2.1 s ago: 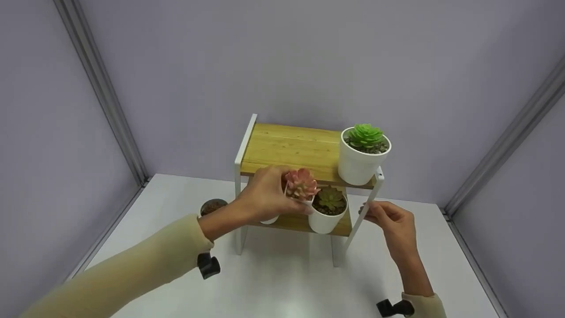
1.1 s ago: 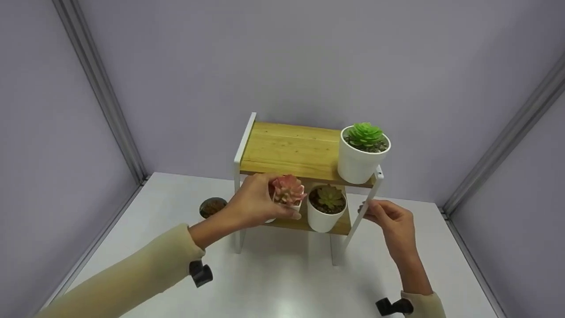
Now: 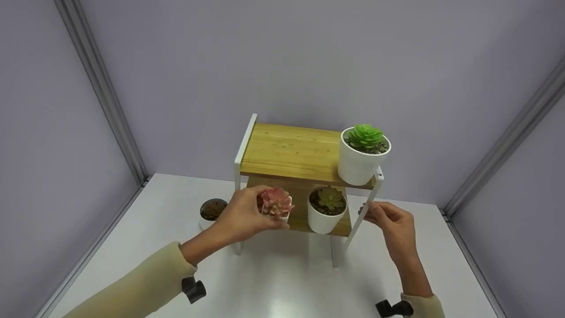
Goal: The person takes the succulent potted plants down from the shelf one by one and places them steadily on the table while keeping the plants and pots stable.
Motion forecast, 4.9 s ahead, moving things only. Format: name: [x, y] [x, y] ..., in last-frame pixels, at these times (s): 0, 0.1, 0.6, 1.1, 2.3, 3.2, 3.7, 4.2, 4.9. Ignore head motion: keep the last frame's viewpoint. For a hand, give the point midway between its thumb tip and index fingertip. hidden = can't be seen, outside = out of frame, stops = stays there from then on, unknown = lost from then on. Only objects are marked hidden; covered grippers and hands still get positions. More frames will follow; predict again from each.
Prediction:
pink succulent in small white pot: [275, 206] [273, 206] [263, 205] [255, 207] [230, 223] [222, 223] [214, 225] [207, 226] [205, 231]
left hand: [286, 209] [285, 209] [275, 209] [268, 212] [243, 224] [233, 223] [224, 223] [216, 226] [213, 229]

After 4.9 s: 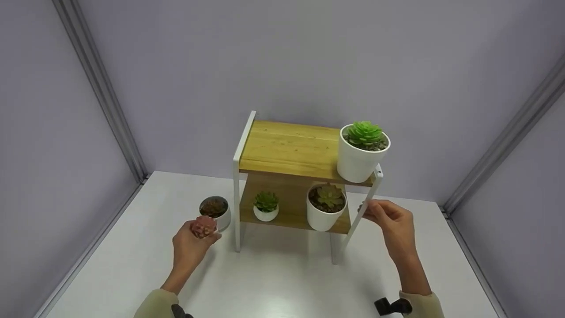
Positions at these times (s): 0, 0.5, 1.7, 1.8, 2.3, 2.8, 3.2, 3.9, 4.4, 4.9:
pink succulent in small white pot: [204, 229] [204, 231] [204, 236] [205, 236] [205, 235] [205, 235] [207, 241] stops
left hand: [212, 227] [210, 228] [211, 234] [211, 234] [211, 234] [211, 234] [203, 237] [204, 231] [208, 223] [216, 211]

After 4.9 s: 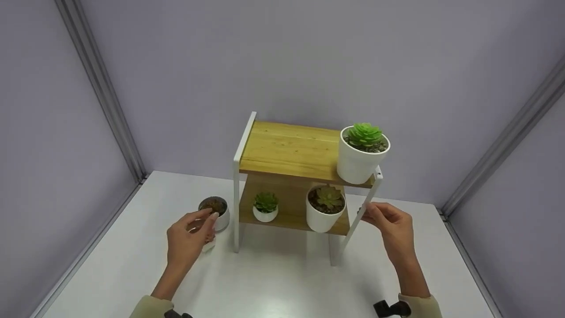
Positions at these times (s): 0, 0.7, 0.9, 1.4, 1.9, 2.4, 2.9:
left hand: [216, 211] [226, 201] [229, 198] [233, 196] [233, 194] [235, 192] [237, 191]
right hand: [366, 205] [367, 205] [370, 202] [384, 194] [385, 189] [384, 178] [378, 163]

